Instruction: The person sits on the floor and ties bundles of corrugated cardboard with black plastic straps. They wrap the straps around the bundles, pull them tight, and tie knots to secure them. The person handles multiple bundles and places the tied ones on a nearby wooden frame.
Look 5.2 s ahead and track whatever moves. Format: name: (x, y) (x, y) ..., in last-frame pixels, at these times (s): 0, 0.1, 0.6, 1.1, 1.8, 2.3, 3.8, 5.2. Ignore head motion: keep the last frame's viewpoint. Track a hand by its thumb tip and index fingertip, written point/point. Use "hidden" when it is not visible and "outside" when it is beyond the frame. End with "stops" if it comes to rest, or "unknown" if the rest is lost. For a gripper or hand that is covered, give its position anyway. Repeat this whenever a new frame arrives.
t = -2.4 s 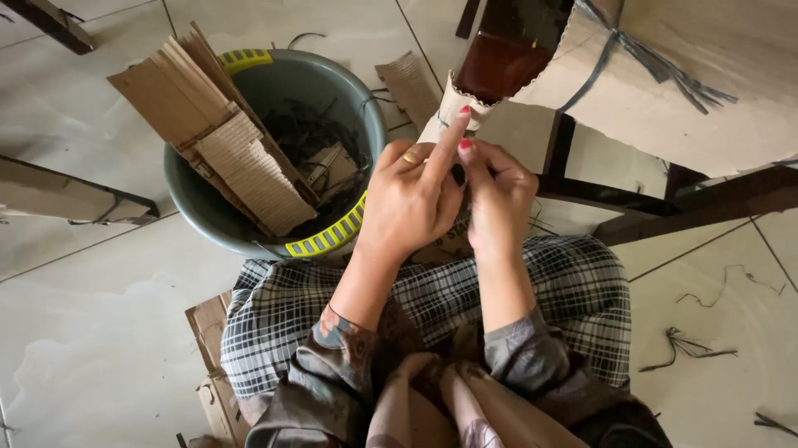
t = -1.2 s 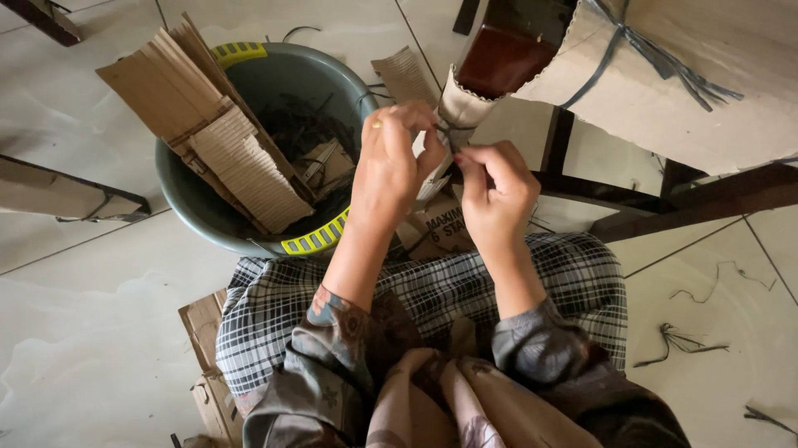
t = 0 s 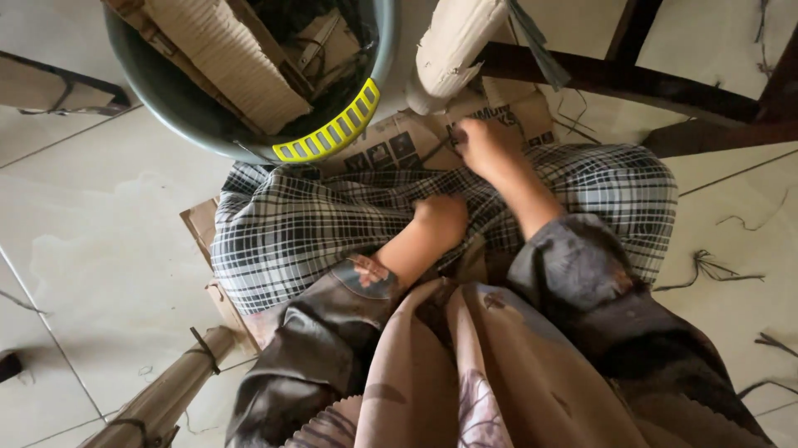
long black plastic strap: (436, 148) (436, 148) (437, 132) (459, 118) (585, 24) outside (446, 80) (457, 86)
left hand: (454, 213)/(453, 211) (457, 211)/(451, 209) (421, 174)/(414, 172) (445, 113)/(451, 108) (420, 80)/(420, 54) (400, 46)/outside (448, 129)/(469, 123) (455, 83)/(457, 60)
right hand: (459, 150)/(459, 139) (453, 147)/(448, 135) (444, 140)/(444, 133) (468, 130)/(467, 121) (643, 57)/(639, 54) (532, 14)/(519, 18) (467, 136)/(450, 132) (448, 106)/(443, 106)

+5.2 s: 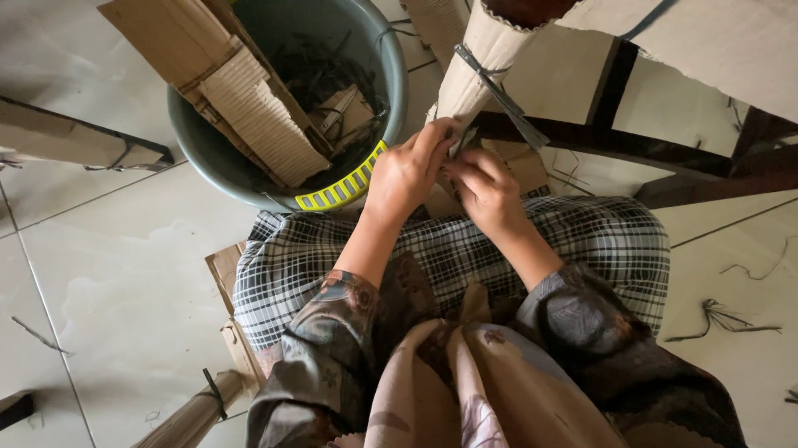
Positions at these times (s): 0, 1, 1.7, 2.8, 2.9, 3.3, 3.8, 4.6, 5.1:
long black plastic strap: (454, 147) (445, 130) (459, 129) (462, 134) (464, 134) (459, 131) (462, 132) (452, 129) (453, 130)
left hand: (452, 144)/(453, 127) (400, 144)/(419, 142) (454, 152)/(457, 147) (459, 146)/(464, 136) (455, 144)/(461, 140) (449, 142)/(455, 139) (449, 146)/(452, 142) (445, 134)/(440, 119) (449, 137)/(436, 119)
right hand: (447, 163)/(443, 163) (476, 143)/(473, 150) (502, 123)/(501, 129) (461, 161)/(464, 164) (478, 148)/(476, 148) (479, 126)/(475, 128) (485, 132)/(482, 132) (459, 130)/(454, 134) (457, 134)/(455, 139)

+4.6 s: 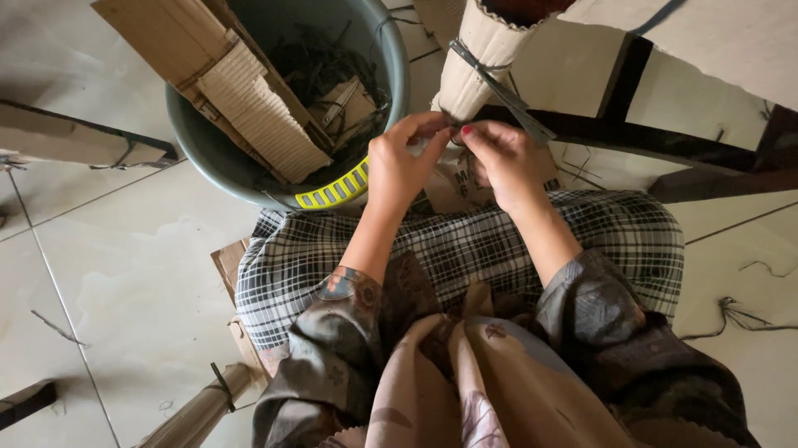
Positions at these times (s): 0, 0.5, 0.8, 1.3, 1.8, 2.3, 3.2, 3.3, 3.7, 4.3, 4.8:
left hand: (448, 135)/(442, 119) (452, 138)/(438, 119) (455, 135)/(446, 125) (441, 121)/(441, 117) (453, 128)/(450, 120) (452, 132)/(450, 126) (456, 142)/(450, 122) (456, 145)/(450, 125) (453, 145)/(458, 134) (423, 113)/(422, 111) (453, 266)/(439, 250)
right hand: (463, 130)/(458, 134) (461, 133)/(459, 138) (460, 136)/(457, 140) (478, 128)/(482, 139) (453, 143)/(454, 152) (460, 134)/(463, 133) (457, 135)/(458, 125) (456, 136)/(457, 124) (459, 138)/(480, 113) (514, 127)/(536, 126) (488, 214)/(488, 207)

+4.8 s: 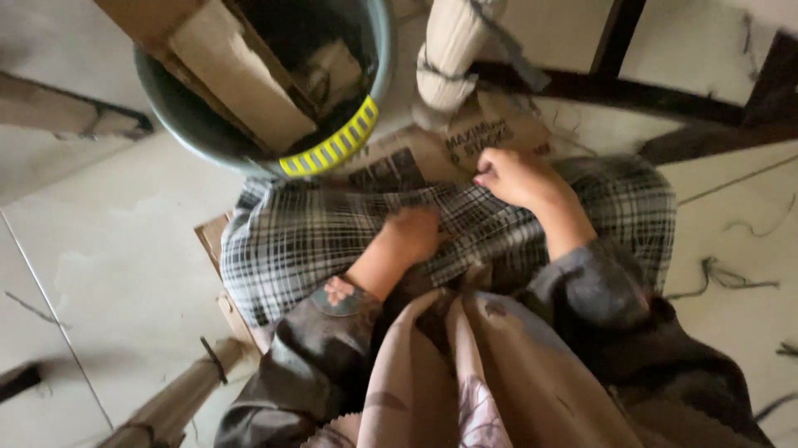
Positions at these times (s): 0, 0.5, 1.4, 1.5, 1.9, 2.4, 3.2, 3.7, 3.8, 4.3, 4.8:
short black plastic strap: hidden (451, 145) (446, 140) (441, 138) (437, 142) (363, 119) hidden hidden hidden hidden hidden
thin black plastic strap: hidden hidden hidden hidden hidden hidden hidden (322, 93) (347, 117) (423, 161) (501, 141)
left hand: (446, 236)/(431, 221) (448, 229)/(443, 232) (444, 143)/(444, 147) (432, 132)/(440, 144) (425, 136)/(422, 147) (315, 91)/(271, 57) (246, 62)/(222, 30) (299, 73)/(302, 42) (325, 81)/(332, 49) (409, 142)/(426, 134) (387, 124)/(379, 93)
right hand: (480, 180)/(480, 174) (457, 164)/(460, 161) (470, 161)/(468, 163) (475, 158)/(473, 158) (475, 172)/(470, 169) (371, 120)/(373, 130) (327, 109)/(320, 97) (346, 103)/(332, 97) (373, 124)/(363, 119) (473, 162)/(463, 154) (507, 153)/(508, 147)

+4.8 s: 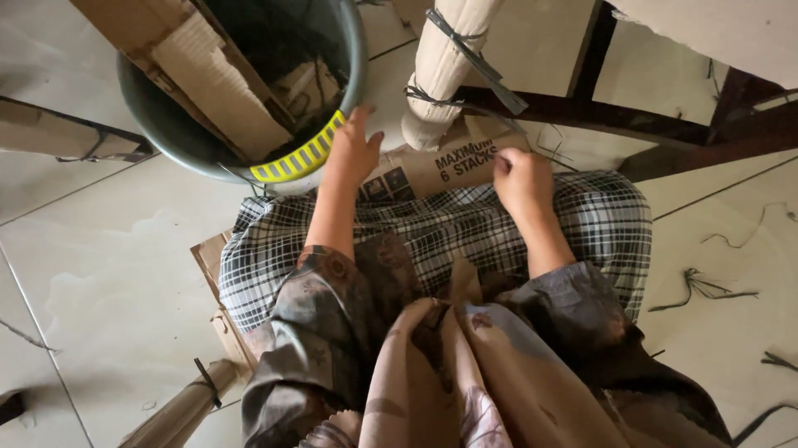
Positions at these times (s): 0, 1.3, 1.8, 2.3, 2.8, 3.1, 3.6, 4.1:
thin black plastic strap: (491, 152) (522, 139) (476, 128) (400, 112) (413, 116) (406, 110) (411, 143) (423, 146)
left hand: (382, 138)/(374, 108) (396, 184)/(389, 166) (398, 181)/(379, 153) (395, 132)/(382, 108) (405, 122)/(402, 119) (389, 121)/(395, 120) (400, 166)/(400, 167) (433, 171)/(427, 166)
right hand: (497, 163)/(497, 158) (536, 142)/(535, 136) (486, 138)/(488, 139) (486, 132)/(488, 131) (478, 131)/(479, 134) (471, 127)/(469, 128) (453, 158)/(450, 154) (450, 174)/(448, 179)

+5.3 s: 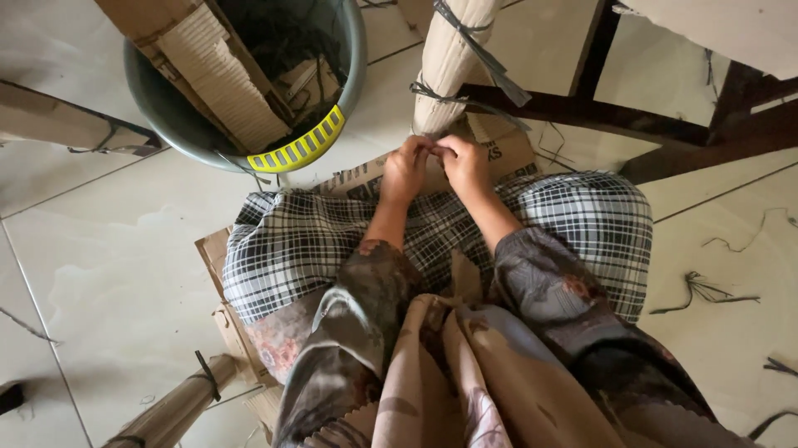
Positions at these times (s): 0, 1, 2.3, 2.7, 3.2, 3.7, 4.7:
left hand: (427, 151)/(431, 146) (415, 138)/(399, 123) (423, 151)/(428, 161) (395, 138)/(400, 142) (395, 132)/(400, 133) (415, 139)/(418, 134) (428, 144)/(427, 142)
right hand: (436, 146)/(432, 145) (432, 157)/(423, 160) (438, 158)/(431, 157) (438, 149)/(436, 146) (463, 138)/(459, 137) (460, 136)/(455, 134) (443, 155)/(443, 152)

